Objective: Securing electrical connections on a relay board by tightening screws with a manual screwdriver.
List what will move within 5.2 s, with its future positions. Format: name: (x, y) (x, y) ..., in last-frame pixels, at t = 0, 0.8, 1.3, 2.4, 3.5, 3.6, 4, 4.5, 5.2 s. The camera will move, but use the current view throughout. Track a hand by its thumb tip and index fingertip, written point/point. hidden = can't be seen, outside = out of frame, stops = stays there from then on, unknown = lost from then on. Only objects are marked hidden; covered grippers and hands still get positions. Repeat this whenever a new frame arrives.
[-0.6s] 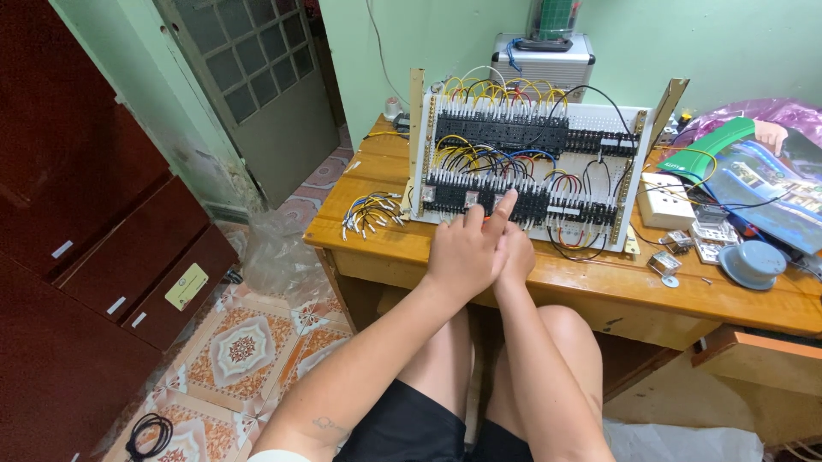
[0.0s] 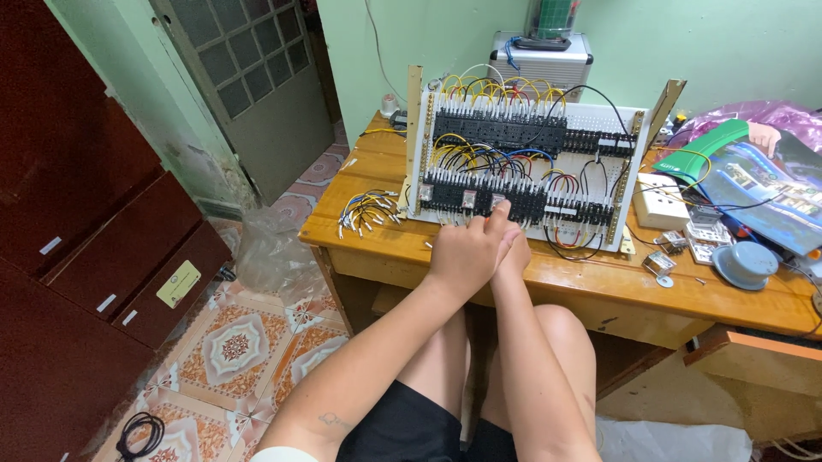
screwdriver with blue and orange handle: hidden (386, 290) (384, 300) (386, 207) (423, 213) stops
left hand: (508, 235)/(505, 203) (454, 248)/(449, 243) (440, 265)/(439, 261) (385, 212)/(382, 188) (421, 221)/(423, 208) (416, 218)/(420, 205) (427, 222)/(433, 196) (419, 220)/(430, 199) (421, 227)/(422, 196)
right hand: (492, 226)/(491, 237) (483, 245)/(482, 237) (483, 250)/(482, 239) (480, 246)/(482, 236) (432, 254)/(443, 228) (431, 253)/(443, 228) (429, 255)/(441, 227) (439, 230)/(444, 230) (438, 232)/(442, 232)

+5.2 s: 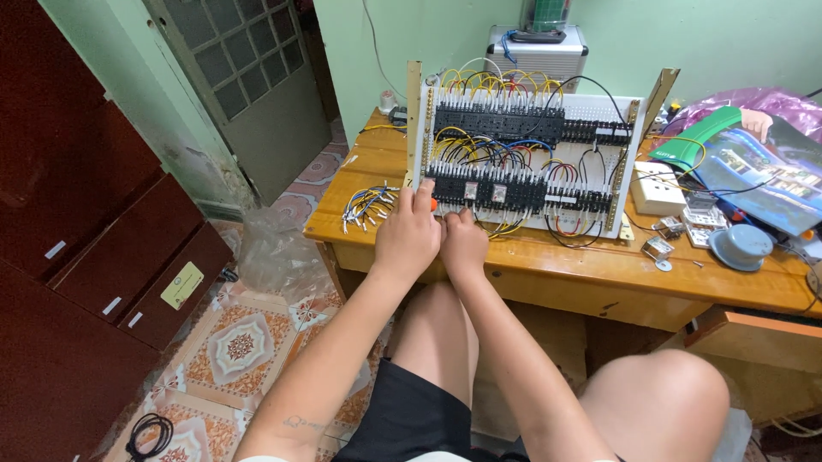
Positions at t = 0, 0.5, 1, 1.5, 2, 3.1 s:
left hand: (430, 217)/(430, 186) (429, 214)/(427, 184) (441, 202)/(428, 180) (448, 206)/(436, 173) (451, 219)/(439, 212) (430, 206)/(423, 189)
right hand: (444, 223)/(447, 223) (442, 227)/(449, 228) (460, 246)/(460, 241) (454, 259)/(458, 246) (459, 271)/(458, 243) (460, 273)/(459, 245)

